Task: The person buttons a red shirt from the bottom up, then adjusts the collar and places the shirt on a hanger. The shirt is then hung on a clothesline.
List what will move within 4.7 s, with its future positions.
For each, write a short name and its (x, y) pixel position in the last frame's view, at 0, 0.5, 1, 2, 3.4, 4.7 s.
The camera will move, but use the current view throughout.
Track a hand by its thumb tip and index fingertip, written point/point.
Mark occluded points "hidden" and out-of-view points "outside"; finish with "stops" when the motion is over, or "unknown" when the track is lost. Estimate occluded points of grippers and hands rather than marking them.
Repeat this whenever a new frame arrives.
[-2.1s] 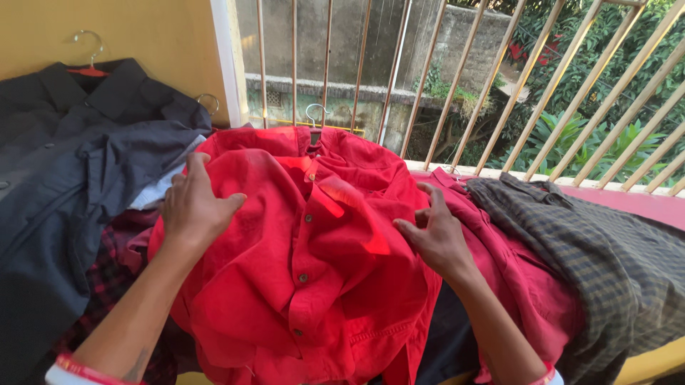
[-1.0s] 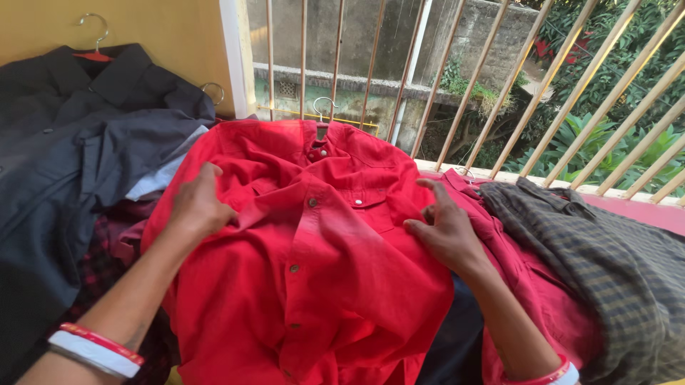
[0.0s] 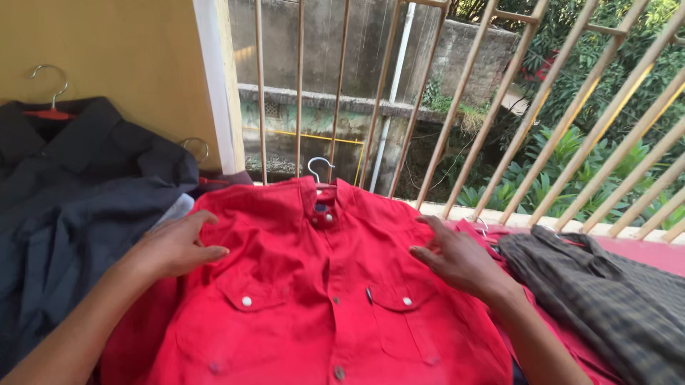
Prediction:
red button-up shirt: (321, 294) (333, 277) (338, 279) (392, 253) hidden hidden
left hand: (223, 256)/(214, 221) (280, 190)/(279, 158) (283, 203)/(289, 173) outside unknown
right hand: (411, 252)/(421, 221) (376, 200)/(381, 168) (387, 201)/(384, 172) outside unknown

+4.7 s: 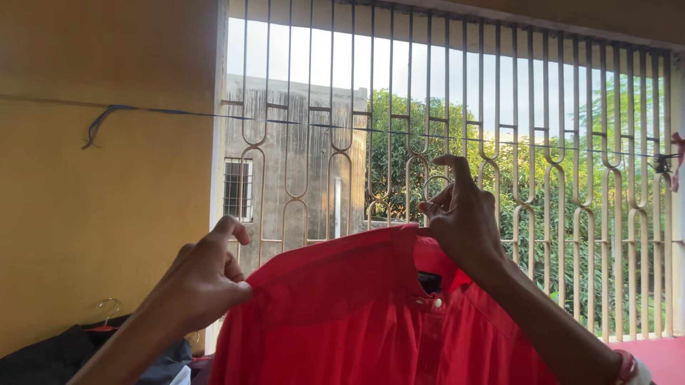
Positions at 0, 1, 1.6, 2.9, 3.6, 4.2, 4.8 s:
red button-up shirt: (375, 321) (365, 335) (376, 343) (346, 368) outside outside outside
red hanger with metal hook: (428, 227) (381, 252) (385, 249) (360, 267) (370, 301) (338, 325) (326, 327)
left hand: (244, 290)/(242, 248) (324, 269)/(342, 217) (329, 275)/(334, 219) (328, 281)/(317, 220) (319, 311)/(323, 252) (299, 348)/(291, 280) (282, 348)/(275, 281)
right hand: (426, 203)/(434, 161) (420, 239)/(430, 208) (432, 232)/(439, 198) (460, 300)/(465, 276) (462, 339)/(459, 296) (470, 374)/(459, 331) outside/(474, 354)

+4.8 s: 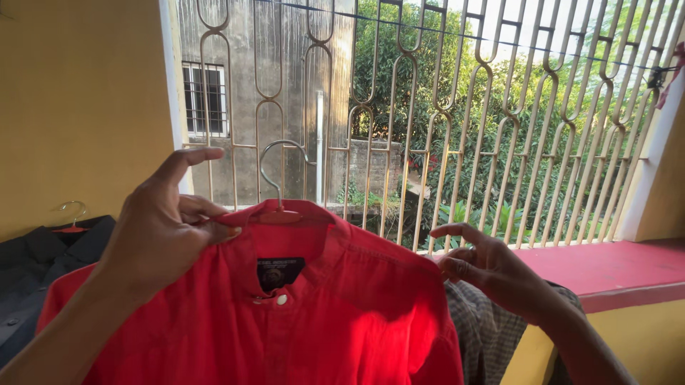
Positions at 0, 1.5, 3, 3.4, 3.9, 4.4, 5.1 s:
red button-up shirt: (273, 315) (297, 329) (347, 310) (349, 324) (334, 332) (330, 323) (305, 273)
red hanger with metal hook: (280, 209) (314, 240) (381, 223) (360, 250) (359, 248) (335, 233) (326, 181)
left hand: (228, 226)/(218, 156) (266, 263)/(258, 177) (195, 260)/(211, 226) (268, 291)/(273, 243) (252, 266)/(244, 228) (230, 277)/(244, 229) (199, 209)/(189, 157)
right hand: (443, 268)/(432, 238) (390, 269)/(391, 223) (456, 245)/(460, 203) (432, 261)/(439, 218) (437, 290)/(429, 256) (435, 259)/(434, 226) (434, 228)/(432, 199)

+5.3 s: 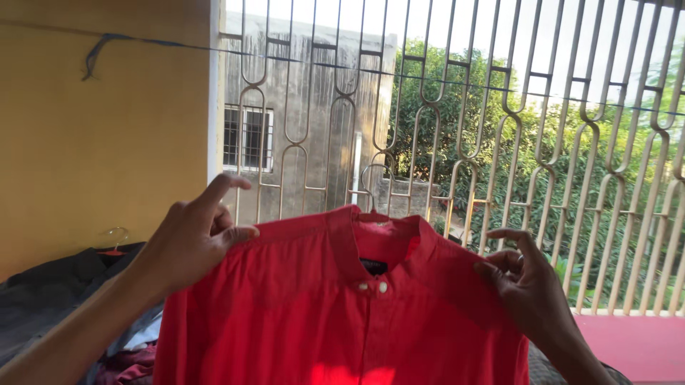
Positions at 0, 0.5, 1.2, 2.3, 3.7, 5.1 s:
red button-up shirt: (348, 310) (335, 206) (323, 143) (298, 86) (317, 108) (295, 71)
red hanger with metal hook: (372, 212) (353, 108) (343, 49) (308, 11) (328, 64) (307, 3)
left hand: (260, 234)/(248, 188) (224, 116)/(259, 98) (212, 56)/(257, 50) (219, 2)/(243, 7) (279, 84)/(271, 63) (251, 5)/outside
right hand: (480, 266)/(490, 239) (460, 165)/(444, 145) (449, 120)/(429, 97) (385, 53)/(368, 41) (375, 115)/(379, 87) (353, 61)/(362, 43)

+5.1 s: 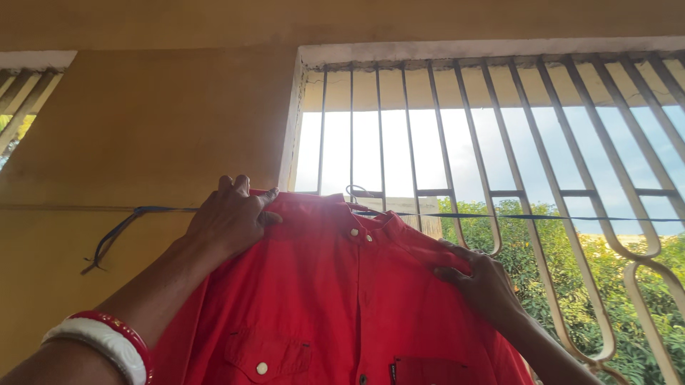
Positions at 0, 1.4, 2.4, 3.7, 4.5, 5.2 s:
red button-up shirt: (342, 299) (348, 330) (347, 310) (339, 309) (317, 334) (279, 358)
red hanger with metal hook: (358, 204) (367, 234) (367, 212) (364, 206) (345, 233) (335, 254)
left hand: (278, 217)/(271, 190) (285, 263)/(278, 231) (282, 240)/(277, 206) (277, 229)/(260, 195) (250, 258)/(233, 213) (185, 228)/(201, 218)
right hand: (435, 271)/(442, 243) (445, 308)/(455, 274) (443, 286)/(452, 247) (440, 284)/(457, 248) (416, 323)/(432, 289) (385, 303)/(379, 294)

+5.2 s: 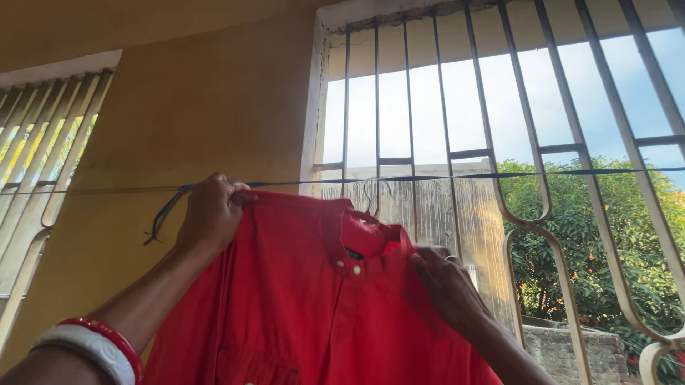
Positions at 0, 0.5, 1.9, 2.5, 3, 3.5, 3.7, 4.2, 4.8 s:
red button-up shirt: (321, 305) (312, 294) (295, 316) (302, 301) (312, 311) (317, 323) (318, 325) (334, 315) (342, 332)
red hanger with metal hook: (366, 214) (352, 190) (345, 232) (355, 226) (361, 224) (362, 225) (363, 228) (367, 224) (370, 238)
left hand: (233, 197)/(245, 187) (215, 177)/(229, 170) (251, 243)/(238, 231) (276, 213)/(267, 205) (287, 206)/(276, 196) (276, 211)/(271, 203) (286, 230)/(298, 208) (305, 222)/(309, 214) (306, 252)/(304, 255)
right hand: (417, 258)/(412, 250) (433, 255)/(421, 233) (391, 322)/(402, 275) (401, 300)/(412, 279) (410, 277)/(415, 285) (423, 290)/(416, 292) (423, 297)/(418, 288) (427, 286)/(420, 277) (428, 303)/(423, 290)

